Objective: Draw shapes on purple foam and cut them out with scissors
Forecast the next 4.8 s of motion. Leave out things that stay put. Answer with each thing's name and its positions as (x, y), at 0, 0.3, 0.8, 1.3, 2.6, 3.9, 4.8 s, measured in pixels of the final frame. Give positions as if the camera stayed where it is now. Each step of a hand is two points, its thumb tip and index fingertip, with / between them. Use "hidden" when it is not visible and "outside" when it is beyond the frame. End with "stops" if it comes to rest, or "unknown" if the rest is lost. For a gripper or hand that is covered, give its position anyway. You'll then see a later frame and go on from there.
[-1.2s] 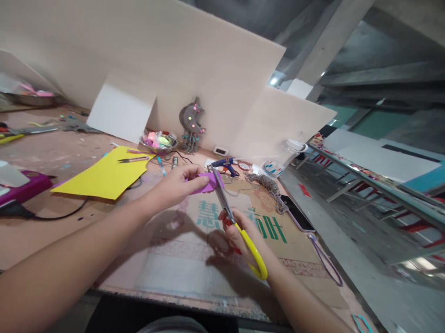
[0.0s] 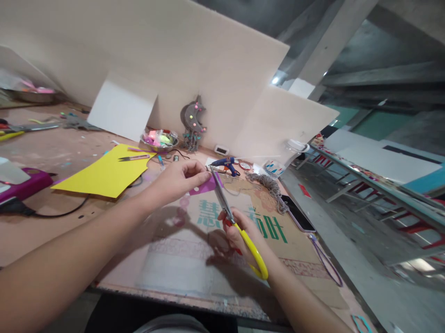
purple foam piece: (207, 184) (220, 191) (227, 194) (226, 194) (224, 196) (227, 197) (221, 199)
left hand: (212, 175)/(203, 183) (219, 187)/(211, 193) (221, 185)/(214, 191) (220, 185)/(213, 193) (216, 185)/(209, 196) (217, 186)/(211, 197) (217, 183)/(211, 193)

